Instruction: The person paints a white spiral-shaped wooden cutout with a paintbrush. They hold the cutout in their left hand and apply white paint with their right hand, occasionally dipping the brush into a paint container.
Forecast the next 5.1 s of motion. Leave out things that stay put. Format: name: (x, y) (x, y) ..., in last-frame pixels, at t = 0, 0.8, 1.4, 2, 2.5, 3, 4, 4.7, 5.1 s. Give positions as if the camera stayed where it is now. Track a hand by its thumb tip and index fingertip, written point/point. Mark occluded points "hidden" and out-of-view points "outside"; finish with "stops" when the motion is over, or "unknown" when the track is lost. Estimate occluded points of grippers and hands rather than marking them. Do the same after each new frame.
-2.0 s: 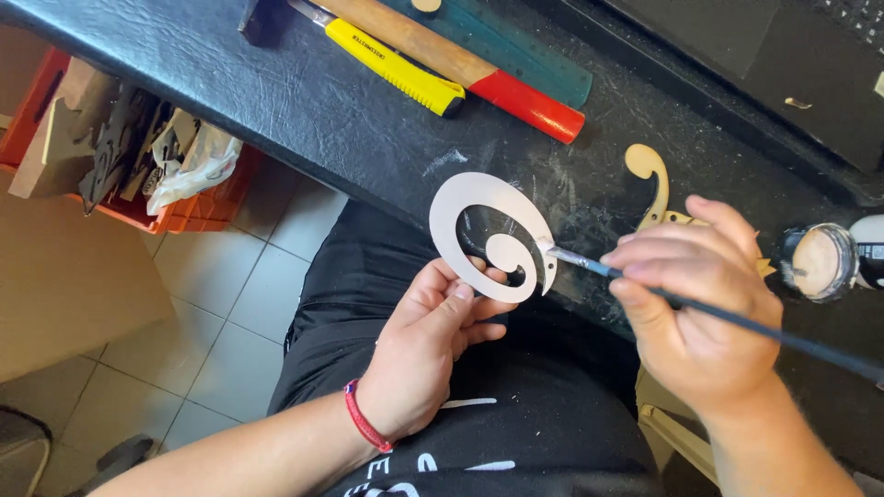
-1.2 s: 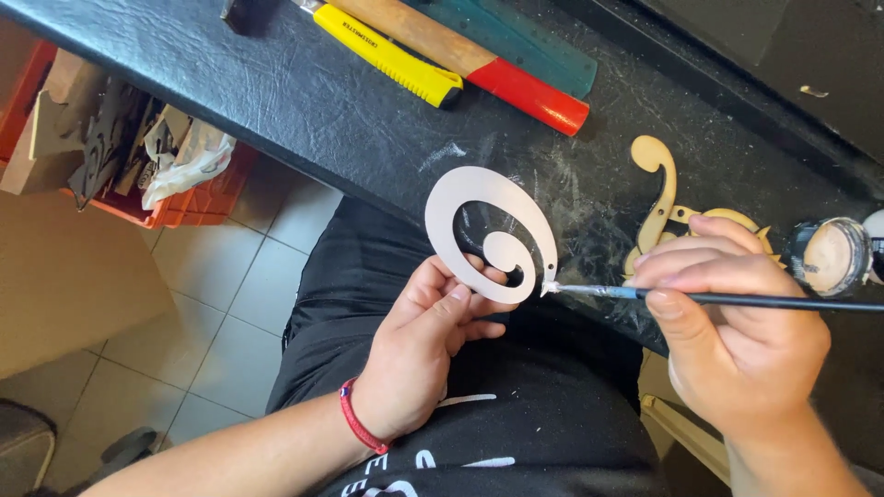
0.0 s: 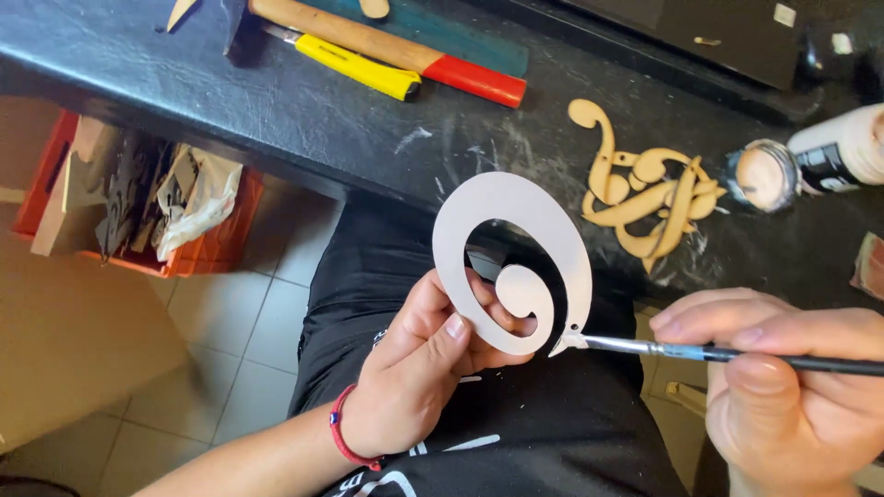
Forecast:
white spiral wooden cutout: (514, 269) (543, 344) (521, 324) (450, 220) (443, 206) stops
dark-handled paintbrush: (729, 355) outside outside (680, 220) (602, 175) (594, 143) (605, 161) (612, 213) (611, 224)
left hand: (466, 326)/(487, 302) (482, 404)/(508, 366) (469, 381)/(488, 351) (431, 256)/(441, 247) (428, 246)/(439, 230) (424, 245)/(437, 236) (424, 243)/(438, 232) stops
right hand: (760, 368)/(762, 339) outside outside/(749, 487) (612, 212)/(621, 204) (519, 180)/(521, 176) (534, 157)/(545, 155) (564, 166)/(578, 159) (545, 214)/(554, 211) (560, 228)/(569, 216)

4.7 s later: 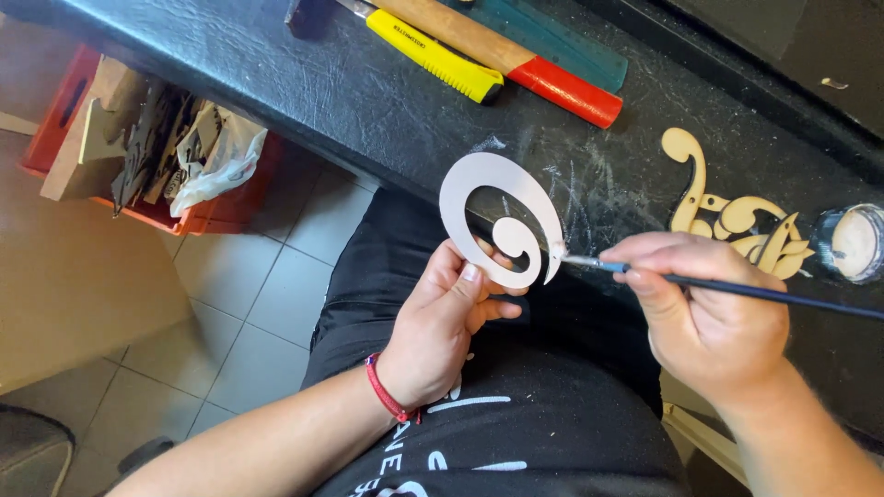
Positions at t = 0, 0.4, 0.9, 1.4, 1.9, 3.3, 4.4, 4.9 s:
dark-handled paintbrush: (722, 286) (722, 300) (719, 346) (723, 249) (710, 191) (701, 170) (646, 121) (641, 125)
right hand: (637, 269)/(647, 266) (655, 290)/(667, 277) (610, 302)/(625, 292) (665, 250)/(672, 250) (616, 196)/(615, 204) (605, 196)/(599, 198) (540, 162)/(539, 148) (548, 152)/(537, 137)

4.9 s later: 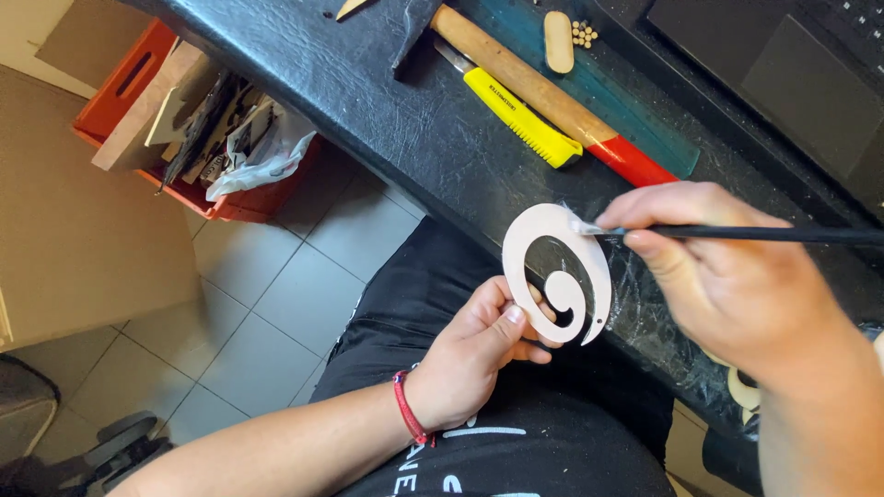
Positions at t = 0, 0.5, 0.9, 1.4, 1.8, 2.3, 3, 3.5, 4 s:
dark-handled paintbrush: (732, 233) (727, 231) (704, 257) (708, 286) (679, 286) (675, 294) (710, 270) (694, 312) (671, 317)
right hand: (631, 237)/(620, 219) (645, 225)/(630, 220) (592, 250)/(583, 241) (620, 268)/(621, 262) (573, 258)/(568, 247) (580, 255)/(578, 247) (623, 250)/(628, 242) (590, 300)/(575, 284) (565, 293)/(563, 285)

